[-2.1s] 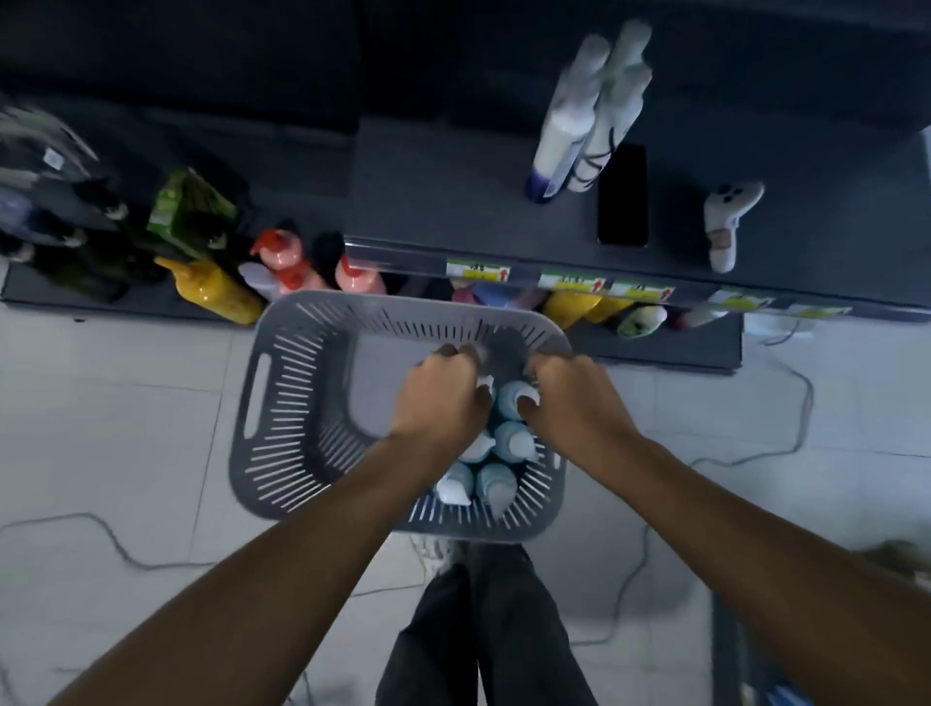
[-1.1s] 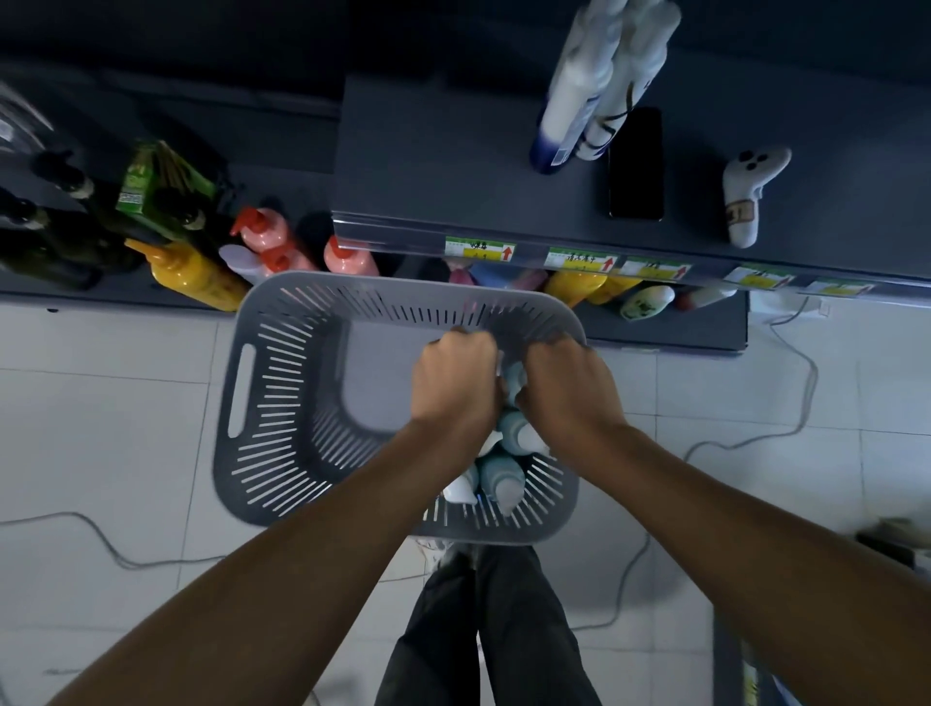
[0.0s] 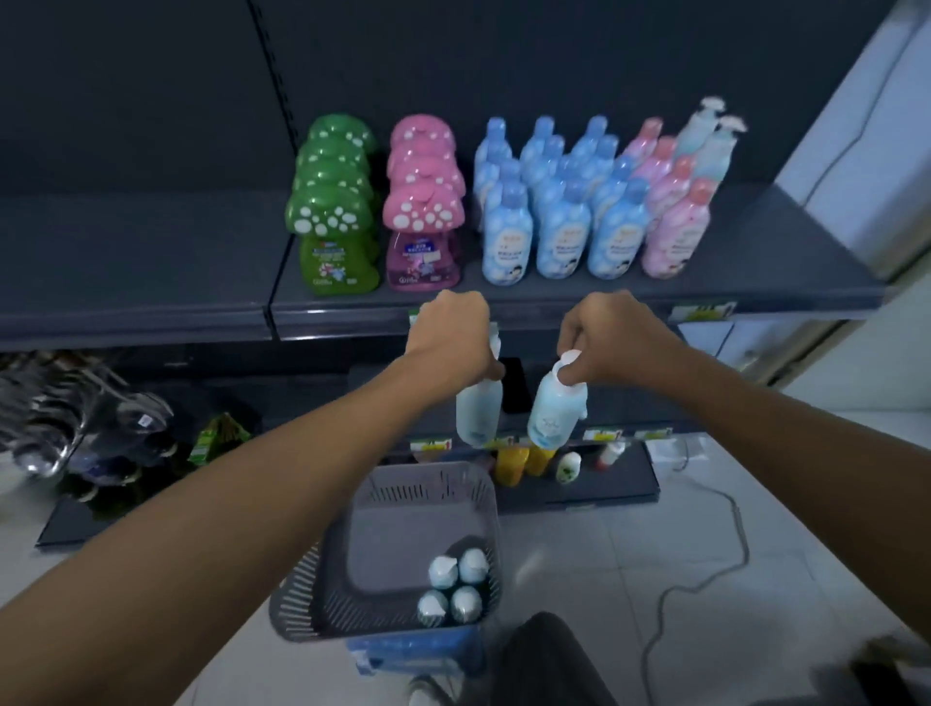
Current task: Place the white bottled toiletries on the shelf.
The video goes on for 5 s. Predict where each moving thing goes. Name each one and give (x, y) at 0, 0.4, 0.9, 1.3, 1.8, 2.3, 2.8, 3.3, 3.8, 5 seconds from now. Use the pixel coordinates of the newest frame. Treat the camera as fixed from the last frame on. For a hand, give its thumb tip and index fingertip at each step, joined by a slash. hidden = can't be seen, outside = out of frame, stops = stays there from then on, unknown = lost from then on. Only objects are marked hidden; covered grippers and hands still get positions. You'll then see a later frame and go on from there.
pale blue pump bottle: (479, 402) (549, 340) (677, 286) (773, 241) (775, 224) (756, 227) (744, 224) (739, 227) (742, 227) (729, 233)
pale blue pump bottle: (557, 405) (648, 340) (767, 271) (836, 217) (809, 188) (774, 185) (760, 172) (747, 172) (750, 172) (737, 169)
left hand: (499, 371)/(476, 348) (578, 292)/(562, 270) (742, 209)/(708, 194) (843, 170)/(821, 147) (844, 158)/(815, 124) (815, 159)/(791, 144) (798, 158)/(777, 147) (794, 162)/(768, 151) (796, 165)/(773, 158) (572, 166)/(551, 177)
right hand: (564, 377)/(565, 362) (670, 290)/(666, 271) (817, 202)/(818, 185) (884, 147)/(879, 135) (844, 135)/(836, 123) (792, 147)/(791, 130) (772, 149)/(780, 134) (763, 141)/(753, 137) (761, 148)/(757, 136) (623, 184)/(621, 173)

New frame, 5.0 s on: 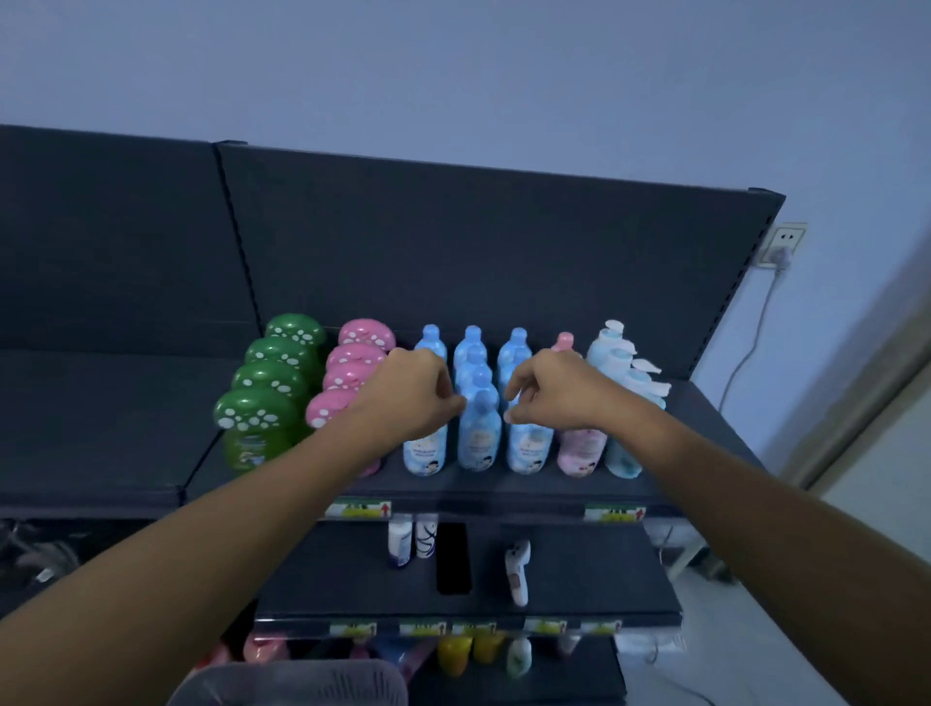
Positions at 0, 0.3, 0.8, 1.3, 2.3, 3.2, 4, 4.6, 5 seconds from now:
pale blue pump bottle: hidden outside outside outside outside outside (426, 611) (663, 532) (748, 472)
pale blue pump bottle: hidden outside outside outside outside outside (522, 630) (721, 532) (782, 448)
left hand: (460, 399)/(439, 409) (361, 506)/(343, 509) (278, 693)/(280, 689) outside outside (301, 662)/(293, 634) (464, 555)/(453, 513) (666, 475)/(648, 461) (759, 425)/(733, 413)
right hand: (506, 416)/(507, 404) (400, 530)/(408, 514) (346, 701)/(353, 679) outside outside (368, 682)/(373, 659) (538, 569)/(535, 551) (733, 480)/(725, 469) (783, 412)/(776, 405)

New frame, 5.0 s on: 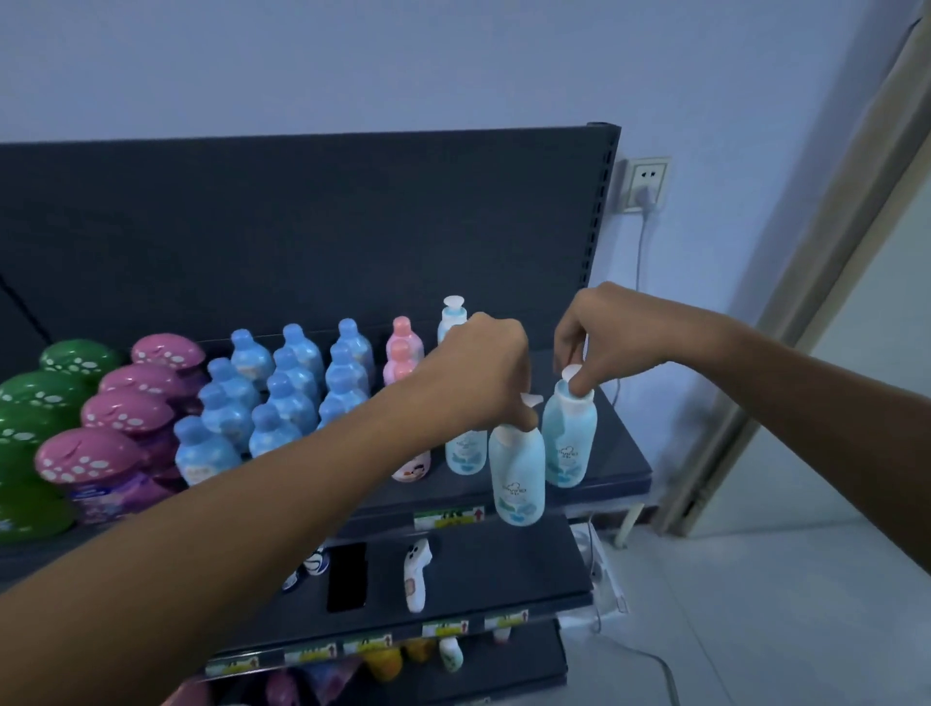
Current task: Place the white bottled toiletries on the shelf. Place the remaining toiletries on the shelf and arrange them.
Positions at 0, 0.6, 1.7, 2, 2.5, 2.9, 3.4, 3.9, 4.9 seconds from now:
pale blue pump bottle: (516, 469) (525, 388) (515, 355) (510, 352) (511, 351) (510, 351) (493, 340) stops
pale blue pump bottle: (569, 431) (552, 363) (519, 320) (516, 314) (514, 313) (511, 309) (496, 315) stops
left hand: (533, 410)/(512, 397) (539, 342)/(526, 326) (520, 321)/(510, 313) (520, 317)/(507, 311) (519, 318)/(504, 309) (524, 317)/(501, 312) (439, 295)/(429, 305) (219, 406)/(221, 401) outside
right hand: (572, 387)/(566, 380) (549, 324)/(539, 316) (509, 302)/(506, 289) (503, 303)/(500, 288) (505, 303)/(500, 293) (500, 301)/(495, 292) (448, 290)/(453, 282) (256, 402)/(267, 392) outside

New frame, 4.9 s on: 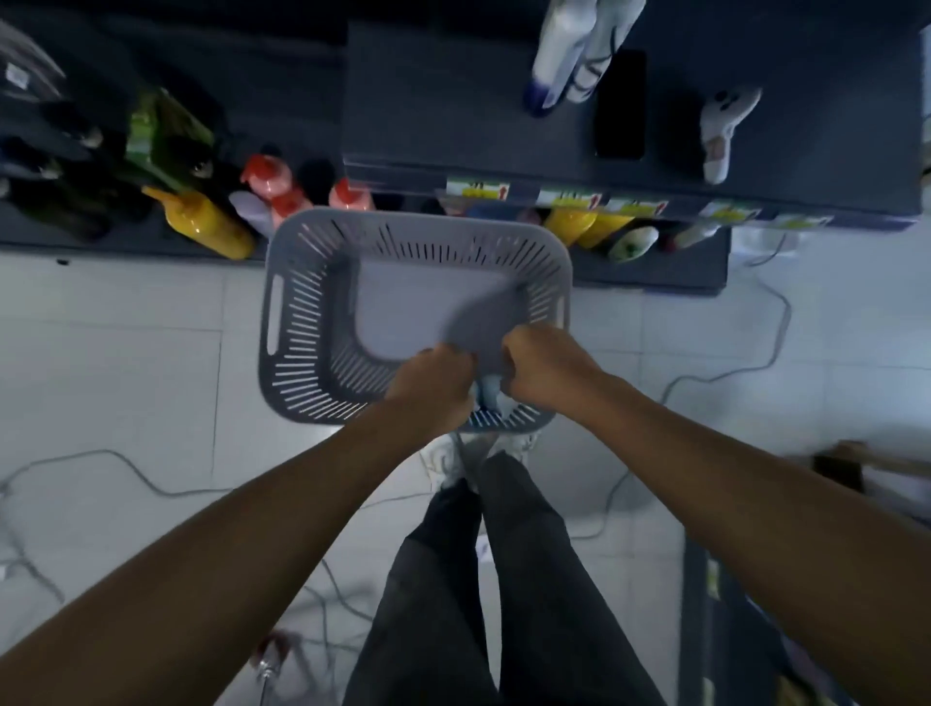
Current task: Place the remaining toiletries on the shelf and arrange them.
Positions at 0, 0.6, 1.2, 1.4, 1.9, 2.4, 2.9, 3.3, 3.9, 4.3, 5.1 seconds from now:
pale blue pump bottle: (474, 395) (475, 389) (475, 384) (476, 382) (487, 323) (730, 172) outside outside outside outside outside
pale blue pump bottle: (496, 393) (488, 388) (488, 385) (495, 374) (564, 328) outside hidden hidden hidden hidden hidden
left hand: (462, 394)/(468, 370) (458, 403)/(461, 383) (465, 392)/(468, 381) (462, 382)/(465, 359) (490, 309)/(498, 262) outside unknown
right hand: (516, 384)/(524, 374) (502, 393)/(503, 385) (505, 385)/(505, 374) (503, 372)/(513, 349) (582, 305)/(602, 286) outside unknown

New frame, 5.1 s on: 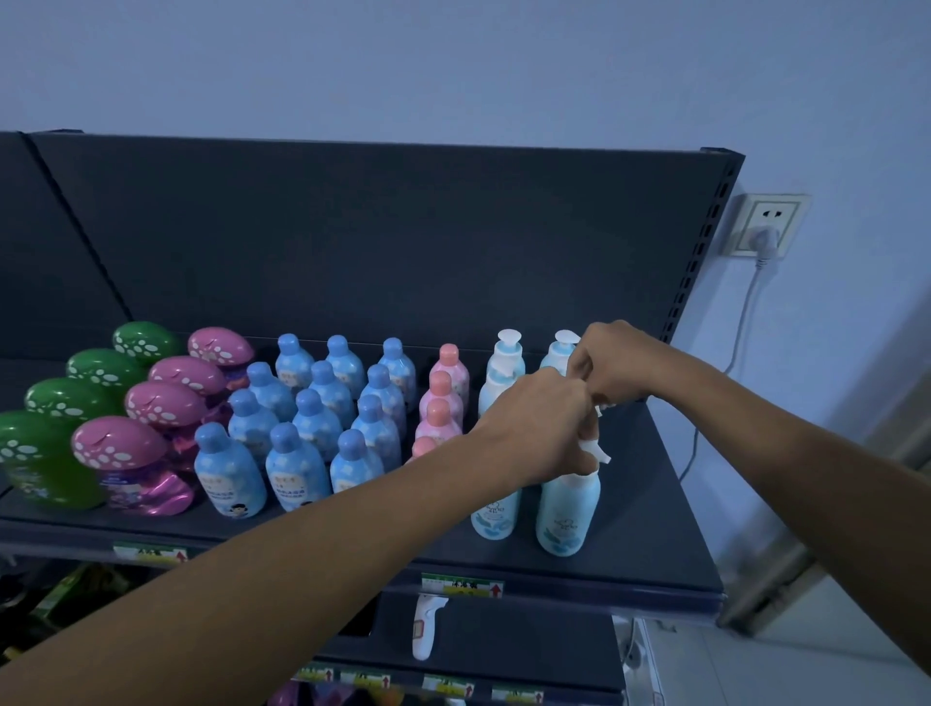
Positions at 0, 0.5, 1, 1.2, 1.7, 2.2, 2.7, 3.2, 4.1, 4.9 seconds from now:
pale blue pump bottle: (594, 422) (591, 418) (559, 432) stops
left hand: (592, 452)/(590, 441) (596, 459)/(584, 437) (449, 383)/(437, 377) (319, 368)/(317, 360) (5, 393)/(28, 385) outside/(44, 402) (9, 452)/(54, 397) (45, 390)/(82, 361) (50, 395)/(94, 370) (94, 366)/(131, 346)
right hand: (590, 399)/(576, 404) (580, 404)/(569, 404) (501, 378)/(507, 363) (404, 370)/(406, 359) (86, 410)/(105, 387) (66, 463)/(96, 407) (87, 454)/(105, 404) (139, 389)/(139, 361) (139, 407)/(133, 375) (176, 375)/(173, 354)

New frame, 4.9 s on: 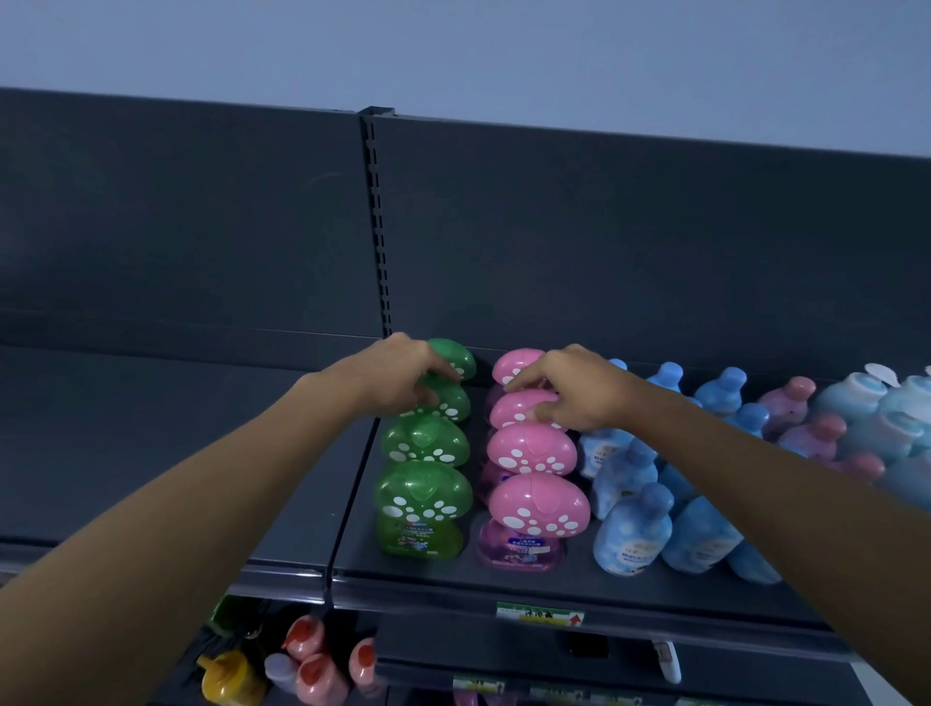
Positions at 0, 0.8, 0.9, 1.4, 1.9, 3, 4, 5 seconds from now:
left hand: (435, 399)/(459, 373) (434, 394)/(461, 366) (435, 369)/(453, 354) (434, 362)/(457, 336) (443, 348)/(461, 309) (670, 503)/(668, 472) (667, 444)/(653, 417) (659, 408)/(641, 406)
right hand: (530, 412)/(506, 384) (523, 398)/(506, 378) (523, 373)/(511, 360) (529, 365)/(507, 345) (539, 354)/(519, 322) (731, 510)/(718, 482) (714, 443)/(702, 416) (695, 410)/(690, 390)

